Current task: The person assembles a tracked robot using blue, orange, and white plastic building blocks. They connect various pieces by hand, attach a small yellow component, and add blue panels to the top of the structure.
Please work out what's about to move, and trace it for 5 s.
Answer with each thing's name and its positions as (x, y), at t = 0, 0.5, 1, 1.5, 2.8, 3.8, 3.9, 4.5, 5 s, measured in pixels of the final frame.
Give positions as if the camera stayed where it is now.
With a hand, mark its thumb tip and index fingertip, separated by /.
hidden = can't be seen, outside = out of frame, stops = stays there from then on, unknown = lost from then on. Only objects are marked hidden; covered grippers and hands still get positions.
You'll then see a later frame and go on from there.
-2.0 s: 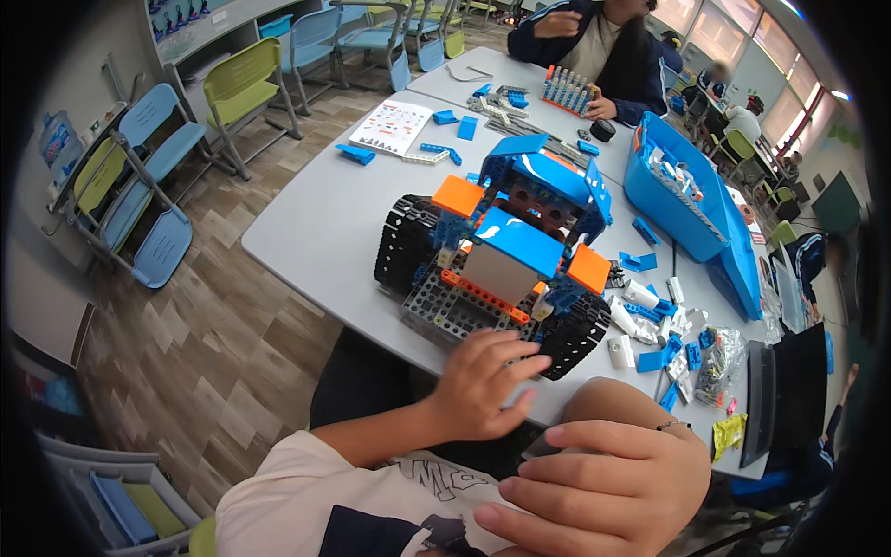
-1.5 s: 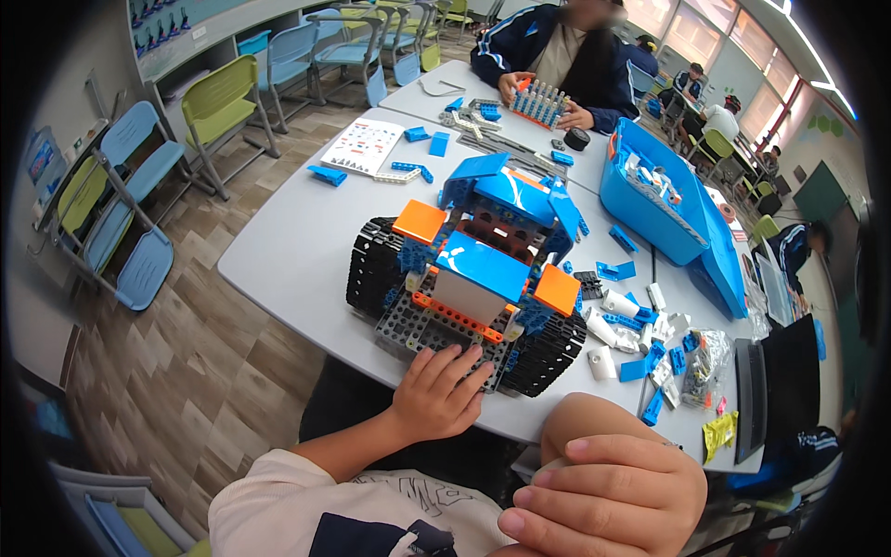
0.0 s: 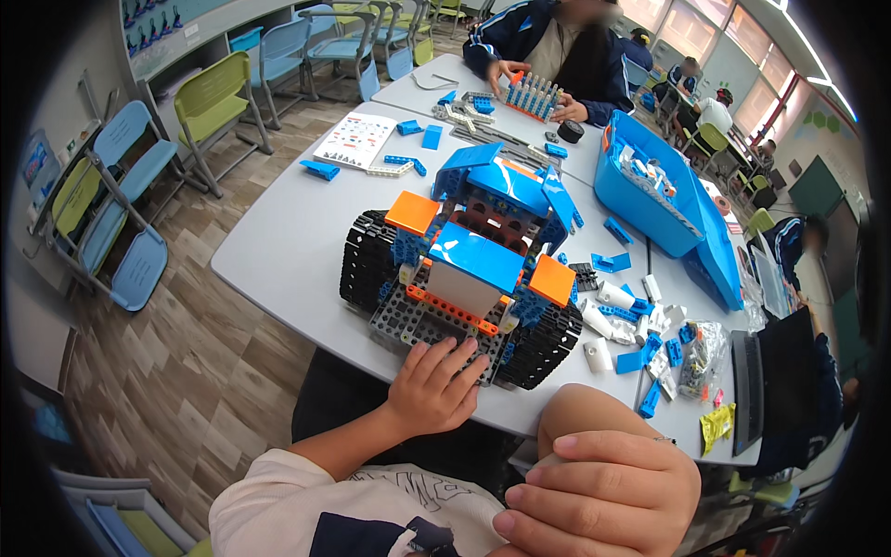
right hand: (523, 544)/(527, 517) (530, 553)/(541, 524) outside/(543, 519) (527, 554)/(540, 519) outside/(512, 534) (663, 227)/(624, 204) (547, 134)/(536, 137) (473, 124)/(459, 116) (516, 110)/(521, 105)

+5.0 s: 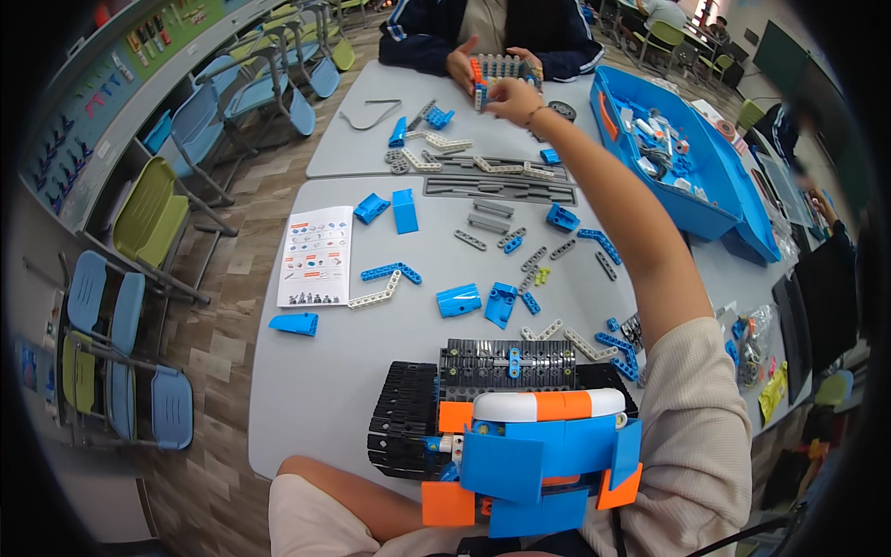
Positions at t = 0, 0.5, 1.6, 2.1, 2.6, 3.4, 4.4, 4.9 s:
gray U-shaped block: (539, 135) (536, 131) (663, 113) (600, 289) (587, 291) (569, 278) (542, 285) (546, 284)
left hand: (513, 506)/(536, 499) (508, 504)/(530, 496) (508, 500)/(526, 492) (511, 501)/(525, 491) (494, 493)/(517, 486) (511, 497)/(525, 492) (508, 492)/(522, 487) (507, 488)/(521, 484)
right hand: (484, 111)/(487, 100) (536, 136)/(541, 137) (653, 122)/(662, 110) (601, 295)/(605, 286) (599, 287)/(596, 275) (564, 275)/(550, 262) (543, 283)/(559, 289) (556, 289)/(563, 279)

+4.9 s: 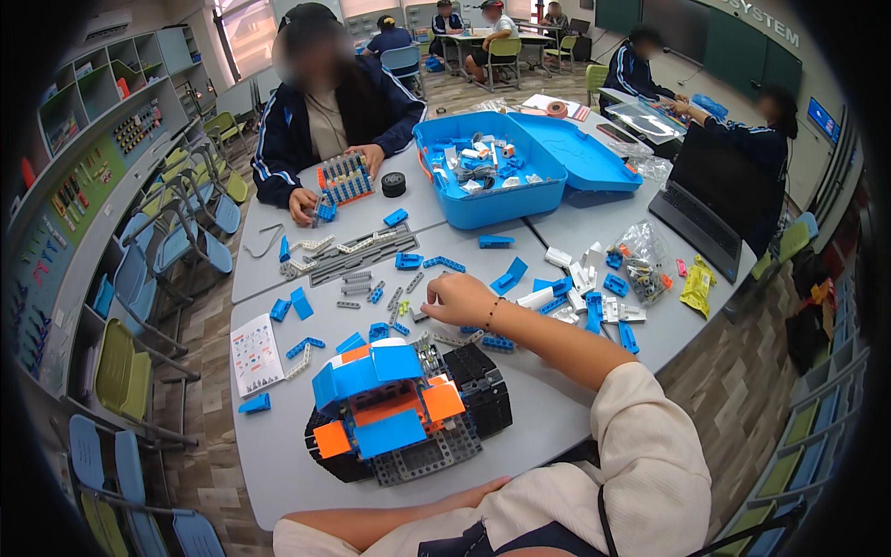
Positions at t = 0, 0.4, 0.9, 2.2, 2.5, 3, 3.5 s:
gray U-shaped block: (419, 313) (422, 316) (455, 298) stops
short gray beam: hidden hidden hidden (524, 330) (393, 207) hidden hidden
left hand: (499, 492)/(508, 483) (499, 490)/(507, 481) (498, 497)/(510, 489) (365, 388)/(377, 369) (370, 389)/(385, 371) stops
right hand: (426, 313)/(432, 303) (437, 324)/(430, 312) (478, 311)/(478, 300) (528, 337)/(524, 328) (398, 212)/(404, 207) (356, 169)/(351, 149) (360, 187)/(360, 171)

